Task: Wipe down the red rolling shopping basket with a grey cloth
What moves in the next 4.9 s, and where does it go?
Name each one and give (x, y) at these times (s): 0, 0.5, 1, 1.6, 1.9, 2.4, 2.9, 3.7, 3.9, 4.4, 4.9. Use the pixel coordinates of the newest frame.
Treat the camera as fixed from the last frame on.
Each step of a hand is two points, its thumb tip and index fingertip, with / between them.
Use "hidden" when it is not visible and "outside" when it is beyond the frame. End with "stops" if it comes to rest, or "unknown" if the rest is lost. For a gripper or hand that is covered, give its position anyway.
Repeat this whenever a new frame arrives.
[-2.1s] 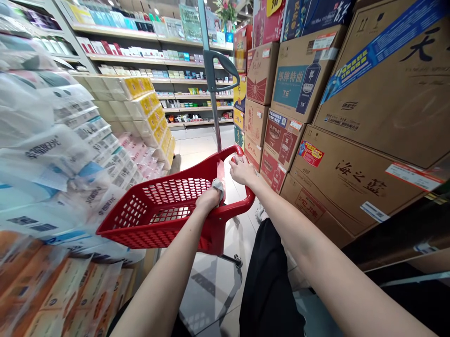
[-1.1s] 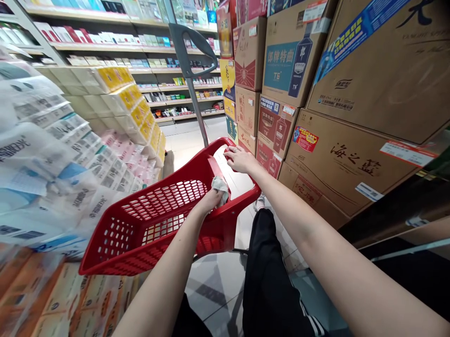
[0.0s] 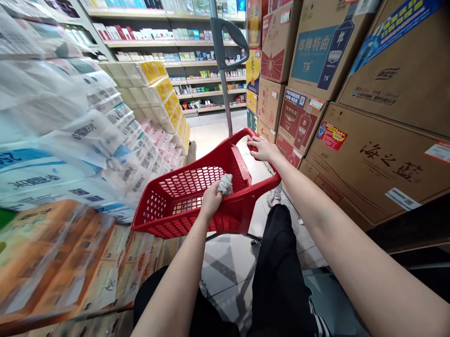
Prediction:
red rolling shopping basket: (200, 192) (206, 185) (211, 183) (213, 184) (211, 183) (213, 181) (207, 184) (204, 183) (206, 181) (208, 180) (214, 178)
grey cloth: (225, 184) (229, 178) (232, 178) (229, 179) (217, 180) (231, 183) (212, 198) (218, 189) (206, 189) (178, 200) (184, 204)
left hand: (221, 192)/(227, 183) (226, 185)/(231, 178) (228, 183)/(233, 178) (226, 184)/(230, 180) (218, 182)/(220, 177) (228, 188)/(235, 183) (205, 208)/(217, 198) (224, 192)/(229, 187) (212, 193)/(216, 191) (198, 199)/(200, 197) (197, 204)/(199, 201)
right hand: (252, 153)/(247, 143) (256, 149)/(252, 140) (260, 149)/(257, 140) (263, 152)/(262, 144) (258, 155)/(258, 146) (260, 150)/(258, 142) (253, 148)/(250, 141) (234, 165)/(233, 158) (232, 167)/(236, 168) (229, 171)/(233, 173) (236, 170)/(241, 174)

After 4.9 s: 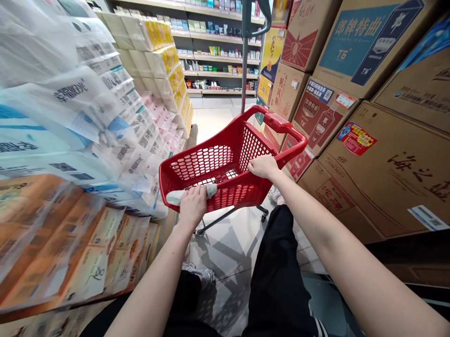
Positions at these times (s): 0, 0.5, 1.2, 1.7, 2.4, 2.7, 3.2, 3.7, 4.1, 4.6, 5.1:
red rolling shopping basket: (225, 168) (229, 170) (235, 167) (235, 167) (228, 167) (227, 170) (233, 168) (221, 170) (216, 172) (216, 171) (222, 165)
grey cloth: (188, 194) (190, 201) (211, 207) (207, 204) (210, 209) (202, 212) (232, 218) (193, 221) (224, 226) (198, 227) (219, 227)
left hand: (203, 196)/(205, 192) (190, 207)/(193, 205) (218, 214)/(220, 212) (217, 210)/(219, 208) (221, 215)/(223, 214) (213, 219)/(218, 216) (247, 220)/(248, 220) (207, 227)/(209, 224) (243, 224)/(246, 220) (206, 233)/(212, 228) (245, 223)/(246, 220)
right hand: (251, 164)/(254, 168) (244, 164)/(248, 169) (244, 177)/(245, 182) (242, 174)/(245, 180) (246, 173)/(246, 179) (244, 172)/(244, 179) (255, 185)/(261, 164) (249, 184)/(250, 163) (251, 181)/(248, 161) (252, 181)/(248, 160) (257, 181)/(252, 162)

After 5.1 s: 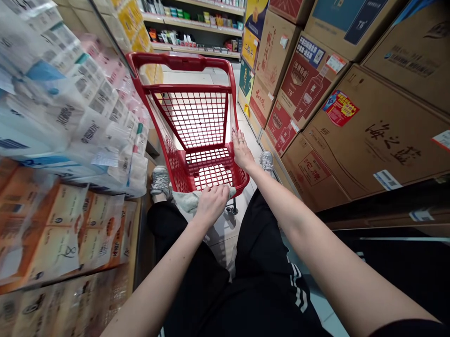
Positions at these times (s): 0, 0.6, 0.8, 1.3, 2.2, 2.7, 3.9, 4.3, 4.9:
red rolling shopping basket: (197, 133) (198, 134) (198, 131) (197, 128) (189, 127) (189, 127) (187, 128) (185, 128) (184, 129)
grey cloth: (197, 198) (183, 191) (189, 191) (187, 192) (197, 176) (204, 171) (221, 183) (230, 177) (219, 180)
left hand: (225, 193)/(227, 191) (194, 198)/(198, 195) (205, 195)/(209, 191) (206, 193)/(210, 192) (196, 171)/(199, 176) (188, 169)/(191, 167) (196, 181)/(194, 190) (191, 183)/(188, 193) (190, 181)/(187, 192)
right hand: (238, 152)/(232, 132) (236, 149)/(231, 128) (236, 150)/(232, 128) (231, 147)/(228, 126) (215, 170)/(212, 160) (213, 165)/(212, 160) (219, 187)/(214, 175) (230, 182)/(226, 176) (216, 184)/(212, 177)

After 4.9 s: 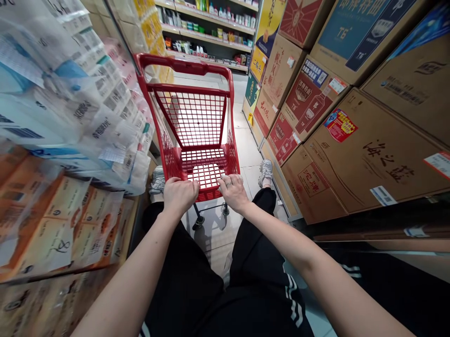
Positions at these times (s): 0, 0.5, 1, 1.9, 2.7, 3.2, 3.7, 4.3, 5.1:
red rolling shopping basket: (195, 133) (192, 132) (193, 131) (197, 131) (202, 127) (204, 127) (209, 126) (210, 120) (200, 123)
grey cloth: (224, 183) (224, 181) (230, 176) (226, 175) (224, 177) (244, 168) (245, 170) (243, 163) (232, 169)
left hand: (196, 182)/(191, 194) (196, 181)/(193, 192) (202, 178)/(198, 188) (215, 183)/(211, 185) (219, 182)/(216, 182) (223, 184)/(220, 184) (229, 182)/(228, 182) (231, 174)/(232, 174) (216, 170)/(219, 165)
right hand: (220, 187)/(217, 180) (221, 186)/(223, 177) (228, 181)/(227, 172) (221, 177)/(223, 172) (222, 180)/(223, 172) (243, 173)/(241, 164) (245, 172)/(241, 166) (247, 157)/(244, 158) (238, 166)/(235, 163)

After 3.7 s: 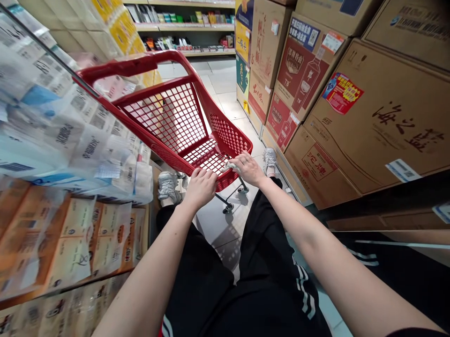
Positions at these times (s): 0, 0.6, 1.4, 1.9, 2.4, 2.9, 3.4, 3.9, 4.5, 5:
red rolling shopping basket: (181, 126) (183, 119) (172, 124) (170, 125) (173, 123) (176, 122) (179, 123) (179, 126) (172, 131) (169, 135)
grey cloth: (234, 167) (231, 158) (220, 168) (214, 175) (223, 165) (232, 163) (240, 168) (248, 164) (237, 158) (248, 156)
left hand: (217, 182)/(217, 182) (219, 173)/(221, 173) (201, 172)/(204, 166) (205, 172)/(206, 170) (216, 166)/(218, 161) (218, 165)/(221, 152) (213, 156)/(211, 156) (212, 159)/(215, 151) (209, 156)/(209, 156) (188, 158)/(188, 158)
right hand: (234, 169)/(229, 162) (234, 151)/(232, 153) (225, 163)/(223, 160) (212, 182)/(210, 171) (219, 167)/(222, 162) (228, 157)/(231, 161) (237, 167)/(238, 162) (245, 164)/(249, 160) (232, 158)/(237, 152) (247, 158)/(247, 149)

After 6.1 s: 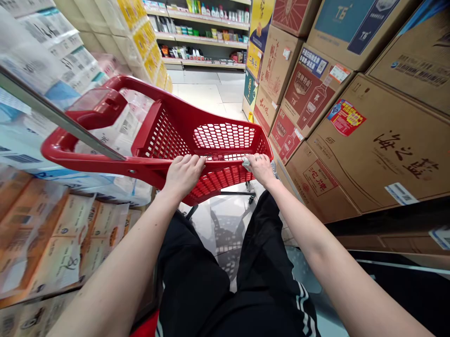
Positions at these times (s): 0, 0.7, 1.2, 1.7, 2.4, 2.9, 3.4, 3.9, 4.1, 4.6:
grey cloth: (247, 164) (201, 165) (259, 162) (252, 162) (237, 163) (215, 165) (197, 161) (212, 163) (185, 159) (228, 161)
left hand: (202, 167)/(204, 163) (190, 166)/(193, 167) (189, 167)/(193, 162) (180, 165)/(178, 167) (181, 166)/(179, 167) (180, 168)/(180, 163) (182, 167)/(183, 166) (165, 168)/(180, 161) (169, 167)/(182, 160) (168, 170)/(183, 160)
right hand: (245, 165)/(246, 156) (198, 167)/(201, 158) (257, 162)/(258, 156) (248, 161)/(250, 155) (234, 163)/(238, 157) (212, 169)/(212, 156) (195, 169)/(198, 156) (208, 168)/(209, 157) (183, 168)/(186, 155) (226, 164)/(229, 154)

